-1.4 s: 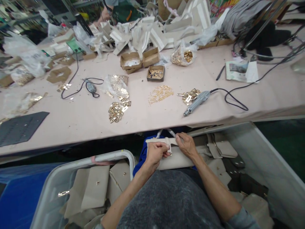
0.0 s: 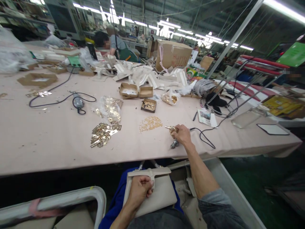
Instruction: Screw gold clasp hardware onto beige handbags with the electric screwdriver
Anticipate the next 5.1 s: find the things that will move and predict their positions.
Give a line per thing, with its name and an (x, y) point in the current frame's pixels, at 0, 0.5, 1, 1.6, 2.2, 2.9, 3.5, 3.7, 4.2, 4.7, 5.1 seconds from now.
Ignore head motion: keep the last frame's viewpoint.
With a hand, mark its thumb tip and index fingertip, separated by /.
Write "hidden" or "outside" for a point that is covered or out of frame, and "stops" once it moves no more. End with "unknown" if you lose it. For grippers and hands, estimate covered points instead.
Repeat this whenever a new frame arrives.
gold clasp plate: (175, 130) (159, 146) (162, 140) (158, 149) (156, 171) (154, 179) (153, 181) (154, 184) (155, 189) stops
right hand: (175, 132)/(175, 130) (161, 144)/(162, 143) (163, 145)/(161, 141) (159, 149)/(158, 151) (157, 170)/(157, 168) (154, 175)/(154, 176) (153, 176)/(153, 177) (154, 179)/(155, 185) (155, 184)/(156, 191) (154, 188)/(157, 197) (155, 187)/(156, 196)

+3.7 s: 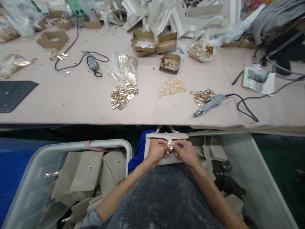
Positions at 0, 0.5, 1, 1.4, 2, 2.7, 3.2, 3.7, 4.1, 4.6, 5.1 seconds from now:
gold clasp plate: (171, 146) (172, 150) (170, 150) (171, 151) (171, 151) (171, 150) (170, 152) (169, 152) (170, 152) (170, 151) (171, 144)
right hand: (171, 142)/(172, 147) (172, 146)/(172, 151) (171, 149)/(173, 156) (172, 148)/(173, 155) (171, 149)/(173, 154) (172, 151)/(174, 155) (171, 153)/(173, 154) (171, 153)/(172, 153) (171, 153)/(173, 151) (172, 151)/(174, 149) (175, 146)/(168, 145)

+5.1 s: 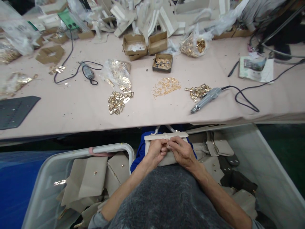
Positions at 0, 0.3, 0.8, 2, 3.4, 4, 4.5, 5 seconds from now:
gold clasp plate: (169, 143) (168, 139) (169, 139) (167, 140) (166, 139) (168, 140) (168, 137) (167, 135)
right hand: (172, 146)/(166, 145) (172, 136)/(171, 140) (171, 137)/(169, 139) (168, 140)/(167, 142) (168, 139)/(165, 140) (168, 135)/(168, 138) (168, 131)/(168, 135) (165, 136)/(166, 134)

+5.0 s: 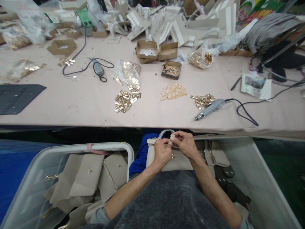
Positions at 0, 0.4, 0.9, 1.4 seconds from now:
right hand: (171, 138)/(171, 137) (172, 134)/(172, 139) (175, 129)/(173, 136) (159, 115)/(159, 115)

